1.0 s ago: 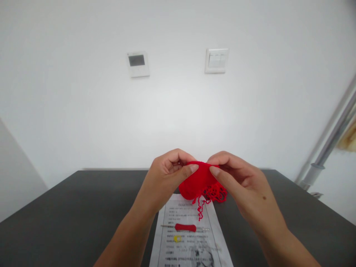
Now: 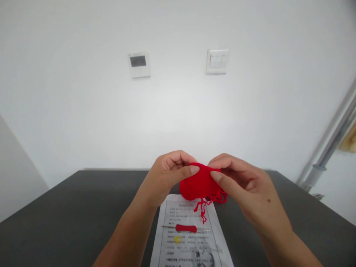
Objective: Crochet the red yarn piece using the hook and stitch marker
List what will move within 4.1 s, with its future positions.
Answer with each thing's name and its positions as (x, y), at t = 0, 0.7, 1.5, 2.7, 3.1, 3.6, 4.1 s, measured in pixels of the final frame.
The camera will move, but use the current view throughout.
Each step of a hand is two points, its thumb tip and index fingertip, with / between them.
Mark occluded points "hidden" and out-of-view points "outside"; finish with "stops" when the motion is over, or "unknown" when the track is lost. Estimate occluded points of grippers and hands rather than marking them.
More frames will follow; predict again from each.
left hand: (203, 167)/(196, 170) (207, 170)/(197, 173) (207, 167)/(196, 175) (206, 168)/(198, 172) (209, 172)/(198, 174) stops

